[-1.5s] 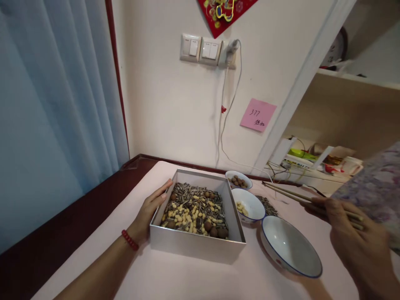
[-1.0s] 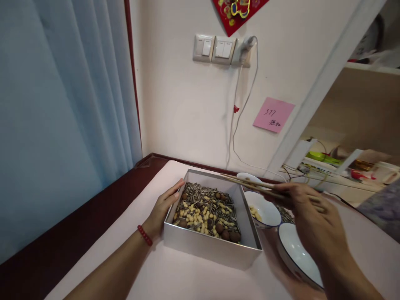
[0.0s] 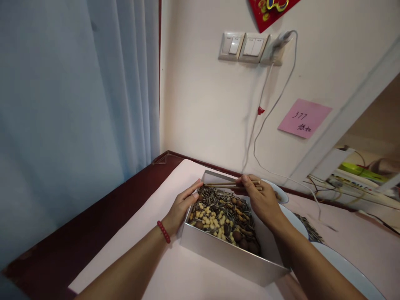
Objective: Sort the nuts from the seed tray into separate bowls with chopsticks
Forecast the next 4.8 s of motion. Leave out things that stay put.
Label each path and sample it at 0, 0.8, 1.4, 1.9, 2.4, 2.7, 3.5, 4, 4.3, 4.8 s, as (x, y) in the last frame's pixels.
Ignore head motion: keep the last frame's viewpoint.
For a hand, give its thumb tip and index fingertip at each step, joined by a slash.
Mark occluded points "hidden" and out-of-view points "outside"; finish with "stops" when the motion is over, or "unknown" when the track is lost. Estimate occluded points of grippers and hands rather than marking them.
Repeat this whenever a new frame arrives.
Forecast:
pair of wooden chopsticks: (232, 186) (390, 235) (241, 193) (230, 190) (229, 192) (237, 192) (397, 242) (293, 207) (254, 202) (251, 202)
right hand: (243, 177)/(236, 182) outside (256, 183)/(246, 189) (239, 180)/(234, 187) (238, 182)/(232, 188) (250, 181)/(242, 188) outside (322, 206)/(302, 206) (267, 198)/(257, 202) (261, 197)/(253, 202)

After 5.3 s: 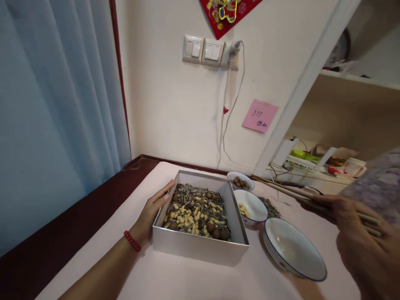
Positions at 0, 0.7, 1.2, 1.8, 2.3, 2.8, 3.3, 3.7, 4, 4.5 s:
pair of wooden chopsticks: (308, 199) (242, 193) (210, 193) (286, 194) (303, 194) (222, 192) (218, 193) (289, 195) (312, 201) (246, 192)
right hand: (334, 199)/(319, 198) (257, 188)/(247, 191) (217, 185)/(216, 195) (309, 190)/(293, 190) (325, 192)/(308, 193) (231, 186)/(224, 191) (225, 186)/(220, 192) (313, 194)/(297, 194) (334, 198)/(322, 200) (266, 190)/(254, 192)

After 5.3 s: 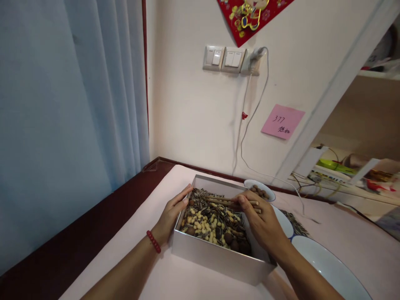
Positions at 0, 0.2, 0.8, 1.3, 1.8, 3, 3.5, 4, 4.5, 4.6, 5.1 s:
pair of wooden chopsticks: (231, 203) (257, 207) (356, 225) (280, 200) (225, 196) (352, 223) (277, 205) (229, 202) (276, 211) (315, 217) (361, 225)
right hand: (240, 197)/(236, 206) (273, 205)/(262, 205) (390, 226)/(367, 225) (304, 198)/(286, 199) (233, 190)/(230, 199) (379, 226)/(360, 221) (297, 209)/(281, 207) (236, 197)/(234, 206) (289, 212)/(275, 213) (341, 223)/(319, 217) (389, 226)/(363, 223)

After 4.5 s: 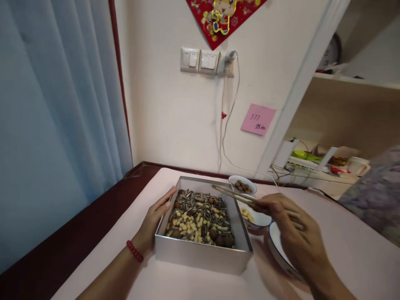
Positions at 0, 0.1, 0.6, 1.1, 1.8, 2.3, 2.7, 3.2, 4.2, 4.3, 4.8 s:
pair of wooden chopsticks: (254, 204) (286, 206) (324, 208) (223, 199) (220, 197) (211, 197) (284, 196) (297, 198) (213, 197) (222, 198) (335, 206)
right hand: (264, 205)/(254, 207) (304, 208)/(289, 205) (343, 206)/(326, 206) (230, 195)/(225, 201) (225, 192)/(223, 202) (217, 190)/(216, 200) (302, 197)/(287, 196) (313, 197)/(300, 196) (218, 190)/(217, 201) (229, 193)/(226, 203) (364, 208)/(342, 207)

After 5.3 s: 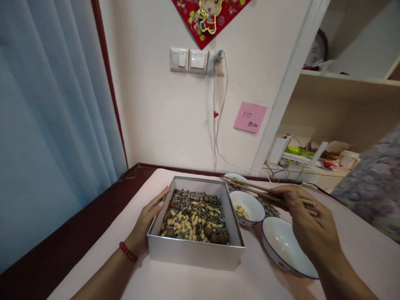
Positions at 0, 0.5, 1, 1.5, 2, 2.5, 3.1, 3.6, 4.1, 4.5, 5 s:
pair of wooden chopsticks: (267, 193) (202, 194) (200, 195) (197, 196) (255, 194) (301, 200) (207, 199) (199, 197) (309, 197) (299, 202) (234, 208)
right hand: (285, 190)/(273, 191) (206, 187)/(206, 196) (204, 187)/(205, 197) (201, 187)/(202, 197) (271, 194)/(260, 194) (318, 198)/(307, 200) (211, 195)/(208, 203) (205, 189)/(204, 198) (338, 202)/(320, 202) (317, 203)/(305, 204) (242, 208)/(236, 211)

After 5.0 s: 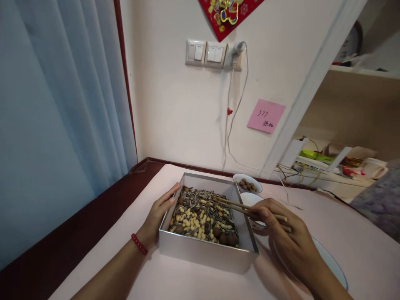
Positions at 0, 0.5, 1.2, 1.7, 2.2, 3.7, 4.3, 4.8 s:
pair of wooden chopsticks: (249, 210) (236, 203) (328, 213) (251, 203) (228, 200) (255, 204) (231, 200) (259, 207)
right hand: (259, 211)/(251, 213) (243, 199)/(240, 207) (354, 215)/(336, 215) (267, 204)/(256, 206) (234, 196)/(233, 206) (269, 206)/(259, 207) (237, 197)/(235, 207) (282, 206)/(268, 209)

